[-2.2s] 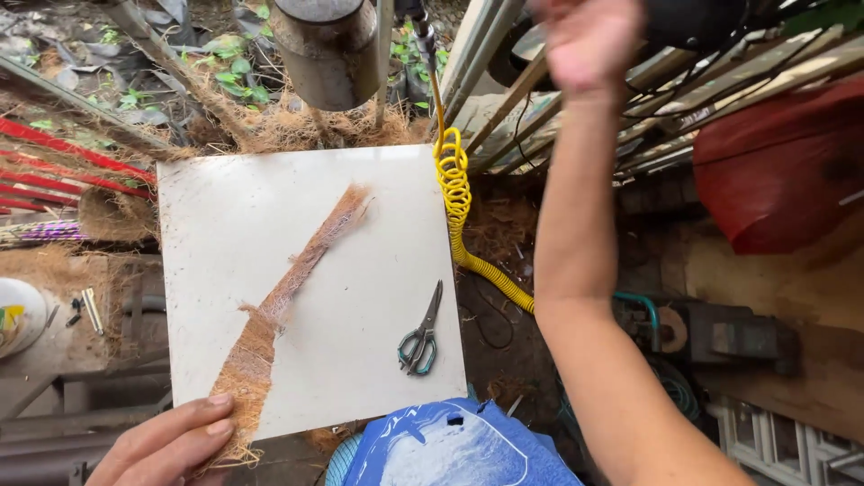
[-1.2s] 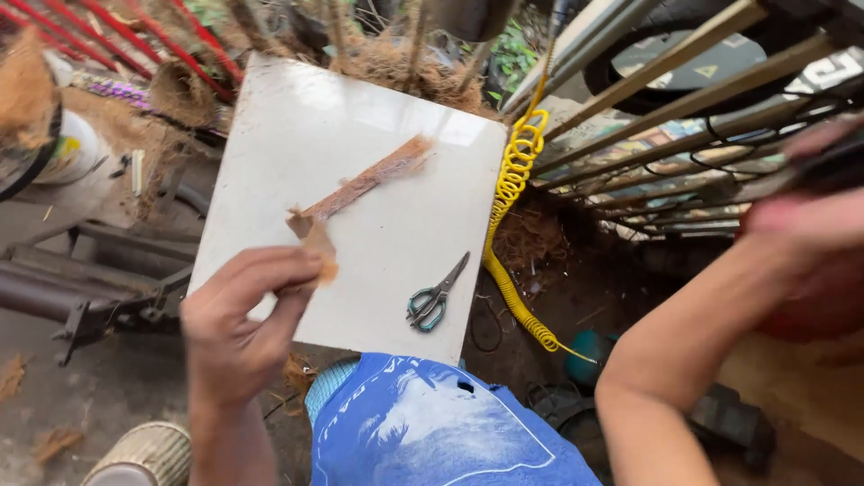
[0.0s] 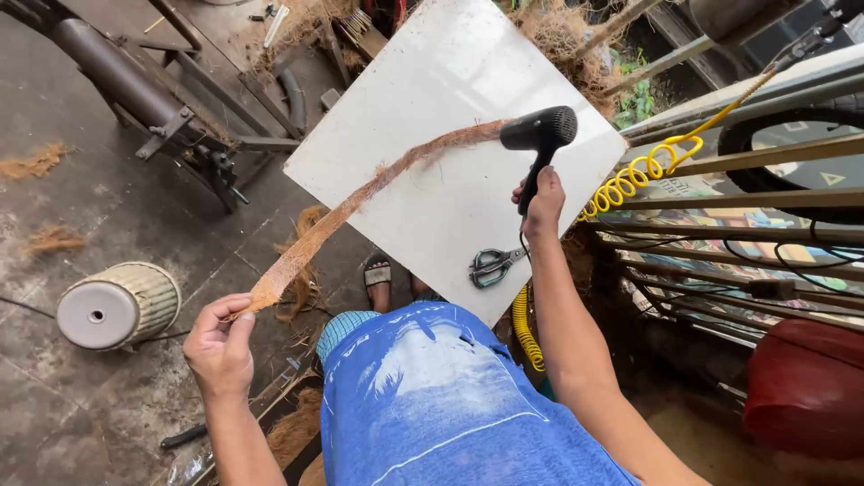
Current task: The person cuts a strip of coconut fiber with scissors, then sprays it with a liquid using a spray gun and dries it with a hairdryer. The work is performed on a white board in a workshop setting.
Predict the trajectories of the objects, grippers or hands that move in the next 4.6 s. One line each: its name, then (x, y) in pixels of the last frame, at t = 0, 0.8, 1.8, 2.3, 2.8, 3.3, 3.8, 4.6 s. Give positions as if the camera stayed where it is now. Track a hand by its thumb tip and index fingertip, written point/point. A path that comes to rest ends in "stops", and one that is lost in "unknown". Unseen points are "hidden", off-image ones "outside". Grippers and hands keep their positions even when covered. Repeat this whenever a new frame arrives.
brown coconut fiber strip: (371, 188) (364, 216) (364, 216) (364, 217) (365, 216) (367, 214) (350, 230) (369, 229)
black hairdryer: (541, 138) (545, 132) (527, 135) (501, 149) (477, 163) (448, 178) (412, 197) (440, 193)
left hand: (244, 310)/(244, 301) (184, 327)/(177, 318) (221, 332)/(217, 324) (221, 331)/(217, 324) (226, 329)/(223, 317) (238, 311)/(232, 306) (257, 313)/(244, 294) (299, 313)/(267, 300)
right hand: (548, 163)/(532, 172) (554, 157)/(536, 167) (537, 158)/(519, 167) (512, 170)/(497, 182) (492, 184)/(476, 194) (467, 199)/(453, 209) (433, 216)/(422, 225) (457, 205)/(446, 214)

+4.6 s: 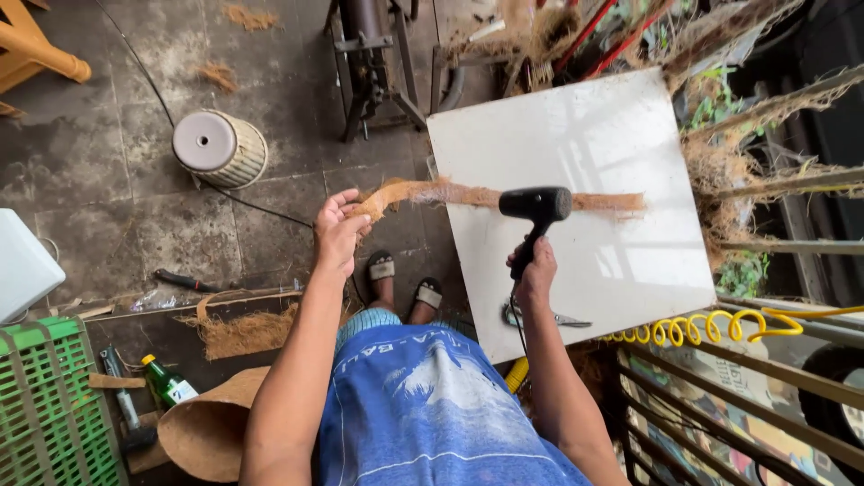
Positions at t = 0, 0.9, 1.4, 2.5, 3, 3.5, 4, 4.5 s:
brown coconut fiber strip: (466, 196) (472, 198) (489, 201) (475, 200) (458, 200) (488, 205) (468, 200) (486, 199)
black hairdryer: (537, 212) (426, 187) (464, 191) (559, 208) (499, 198) (455, 195) (410, 198) (451, 199)
left hand: (367, 216)/(352, 191) (354, 213)/(338, 192) (342, 223)/(328, 201) (348, 221)/(335, 197) (340, 223)/(325, 198) (336, 224)/(321, 201) (344, 223)/(326, 198) (347, 220)/(336, 207)
right hand: (541, 234)/(526, 236) (447, 219)/(433, 226) (476, 218)/(465, 225) (563, 234)/(547, 242) (508, 224)/(495, 237) (468, 222)/(455, 233) (438, 231)/(419, 235) (469, 230)/(456, 233)

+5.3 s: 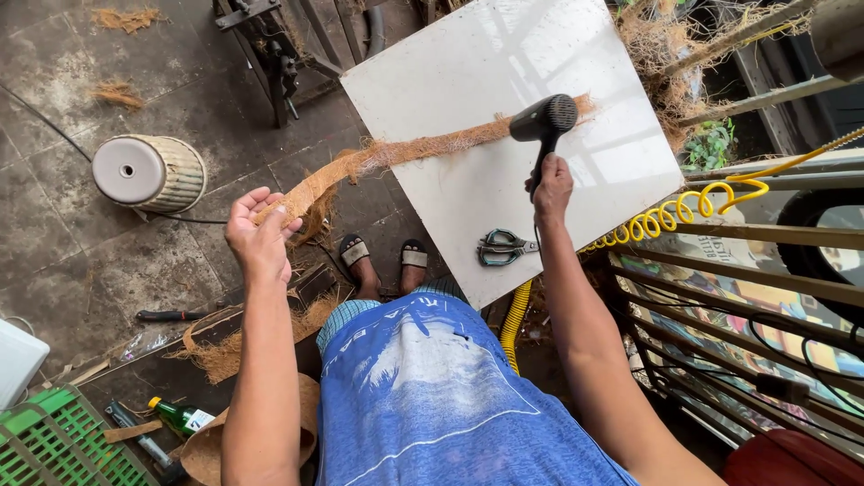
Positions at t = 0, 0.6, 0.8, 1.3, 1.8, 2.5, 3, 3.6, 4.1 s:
black hairdryer: (545, 126) (619, 103) (625, 101) (532, 129) (471, 140) (375, 158) (324, 182) (463, 143) (570, 117)
left hand: (280, 210)/(260, 192) (279, 214)/(256, 196) (277, 217)/(252, 197) (273, 218)/(248, 200) (268, 222)/(242, 204) (267, 225)/(242, 206) (274, 218)/(256, 206) (274, 215)/(256, 204) (279, 208)/(257, 193)
right hand: (553, 152)/(540, 163) (622, 129)/(605, 141) (626, 128)/(609, 140) (540, 154)/(531, 169) (485, 165)/(474, 179) (401, 184)/(393, 198) (366, 209)/(350, 213) (477, 169)/(468, 178) (574, 145)/(561, 157)

